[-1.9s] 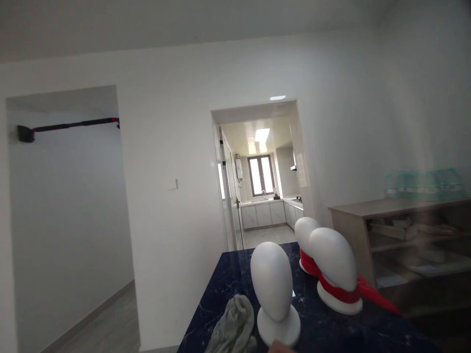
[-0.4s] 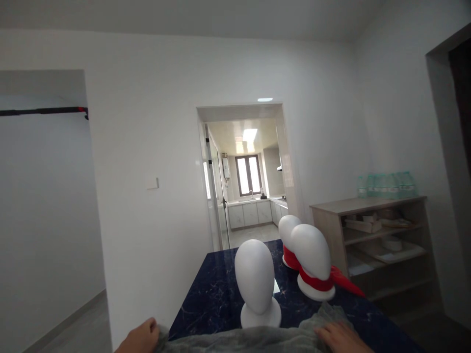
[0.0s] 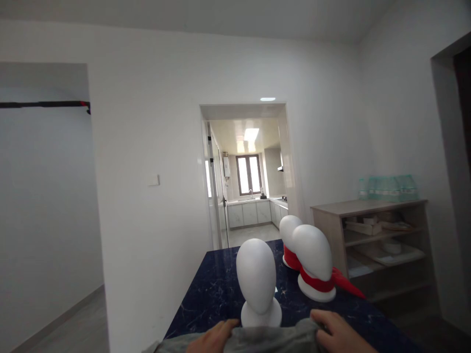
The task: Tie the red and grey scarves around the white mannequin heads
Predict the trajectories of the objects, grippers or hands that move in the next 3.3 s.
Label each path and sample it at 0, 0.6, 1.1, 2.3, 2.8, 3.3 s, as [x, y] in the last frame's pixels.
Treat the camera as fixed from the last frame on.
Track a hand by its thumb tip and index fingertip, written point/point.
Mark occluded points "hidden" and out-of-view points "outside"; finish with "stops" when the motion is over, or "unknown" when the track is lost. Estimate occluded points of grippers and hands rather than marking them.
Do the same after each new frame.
grey scarf: [265, 339] [281, 305] [270, 272] [268, 262] [266, 267] [264, 265]
right hand: [315, 336]/[313, 341] [282, 295]/[285, 307] [294, 309]/[296, 316] unknown

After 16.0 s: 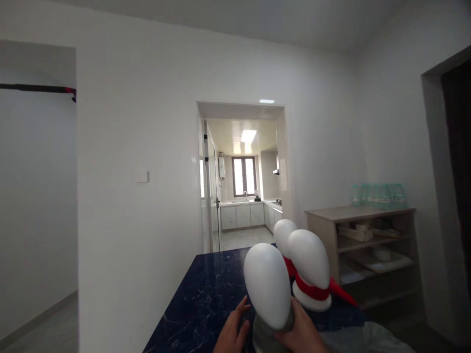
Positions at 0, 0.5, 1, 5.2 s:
grey scarf: [274, 339] [244, 312] [246, 312] [284, 320]
white mannequin head without red scarf: [269, 292] [236, 274] [238, 269] [198, 258]
left hand: [249, 325]/[248, 300] [240, 298]/[230, 283] [242, 298]/[233, 284] [225, 323]/[222, 325]
right hand: [281, 337]/[281, 298] [246, 304]/[249, 284] [254, 315]/[246, 301] [353, 302]/[356, 309]

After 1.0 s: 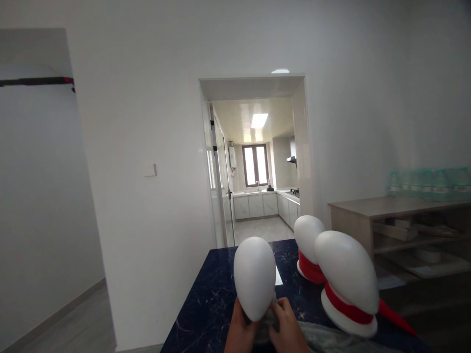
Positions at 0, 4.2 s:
grey scarf: [266, 326] outside
white mannequin head without red scarf: [255, 284] [206, 269]
left hand: [261, 311]/[249, 290] outside
right hand: [275, 329]/[265, 310] [430, 348]/outside

